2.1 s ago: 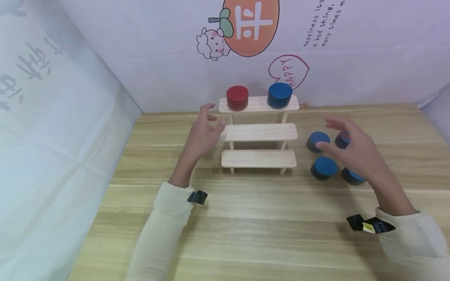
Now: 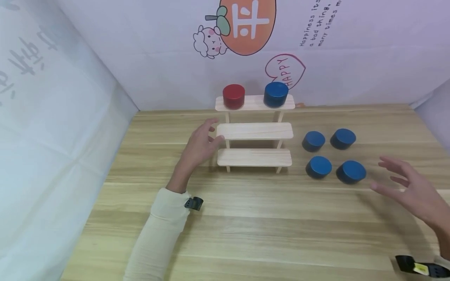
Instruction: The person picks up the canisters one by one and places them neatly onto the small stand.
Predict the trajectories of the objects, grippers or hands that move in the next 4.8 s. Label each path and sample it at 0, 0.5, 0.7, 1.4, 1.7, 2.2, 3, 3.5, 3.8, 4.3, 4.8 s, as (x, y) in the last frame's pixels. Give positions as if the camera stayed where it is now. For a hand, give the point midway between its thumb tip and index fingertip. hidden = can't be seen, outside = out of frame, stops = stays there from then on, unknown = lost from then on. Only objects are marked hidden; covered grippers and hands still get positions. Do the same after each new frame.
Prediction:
blue round canister: (351, 172) (351, 172) (351, 172) (351, 172) (351, 172) (351, 172) (351, 170) (358, 167) (357, 167) (354, 164) (347, 158)
right hand: (381, 169) (394, 173) (398, 174) (384, 169) (368, 169) (357, 169) (356, 168) (361, 165) (362, 163) (359, 161) (352, 156)

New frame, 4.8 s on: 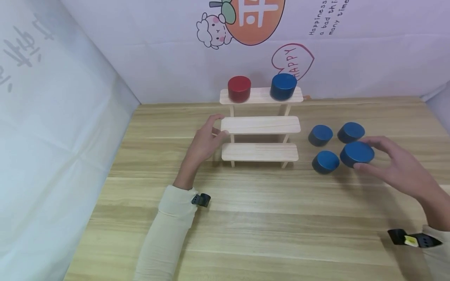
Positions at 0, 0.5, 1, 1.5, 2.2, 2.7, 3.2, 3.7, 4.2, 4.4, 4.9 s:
blue round canister: (357, 155) (340, 145) (320, 137) (306, 131) (275, 128) (263, 126) (249, 124) (242, 122) stops
right hand: (361, 152) (345, 141) (325, 135) (310, 129) (280, 125) (267, 124) (252, 121) (245, 119) (244, 117) (244, 118) (251, 119)

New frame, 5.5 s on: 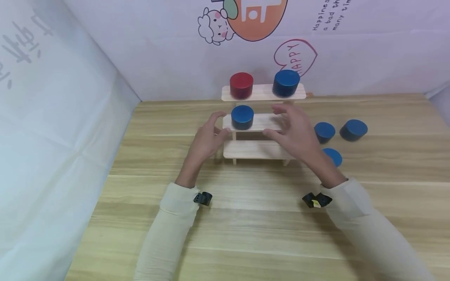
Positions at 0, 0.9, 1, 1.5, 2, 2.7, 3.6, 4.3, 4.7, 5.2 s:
blue round canister: (331, 158) (331, 158) (331, 158) (331, 158) (331, 158) (331, 158) (331, 158) (329, 159) (328, 159) (324, 152)
right hand: (273, 118) (319, 130) (321, 130) (343, 133) (367, 137) (363, 152) (353, 159) (335, 160) (331, 161) (327, 152)

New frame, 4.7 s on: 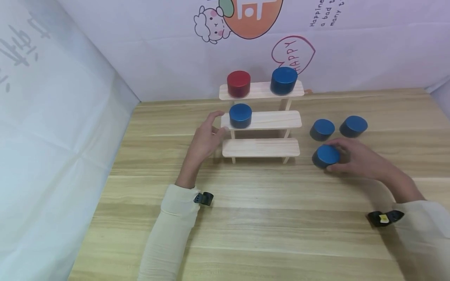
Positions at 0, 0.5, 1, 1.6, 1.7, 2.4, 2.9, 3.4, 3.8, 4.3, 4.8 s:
blue round canister: (326, 156) (322, 149) (321, 140) (317, 130) (316, 127) (297, 115) (288, 114) (284, 115) stops
right hand: (330, 158) (326, 149) (325, 140) (321, 128) (320, 125) (301, 113) (292, 111) (288, 112) (286, 114) (297, 115) (312, 121)

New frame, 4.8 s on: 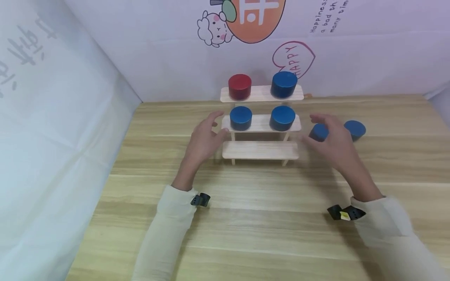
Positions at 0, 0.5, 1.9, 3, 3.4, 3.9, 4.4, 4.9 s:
left hand: (230, 120) (230, 125) (233, 143) (233, 151) (229, 149) stops
right hand: (310, 124) (318, 135) (355, 145) (371, 136) (370, 133) (372, 133) (374, 132) (367, 130)

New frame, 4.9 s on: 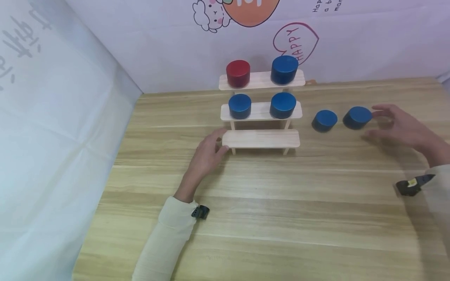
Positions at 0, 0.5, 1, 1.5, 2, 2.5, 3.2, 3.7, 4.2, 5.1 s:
blue round canister: (357, 118) (357, 118) (359, 118) (359, 117) (364, 120) (358, 123) (354, 125) (348, 126) (339, 128) (318, 136)
right hand: (374, 117) (366, 115) (365, 115) (366, 114) (370, 116) (364, 121) (360, 123) (356, 124) (345, 128) (323, 137)

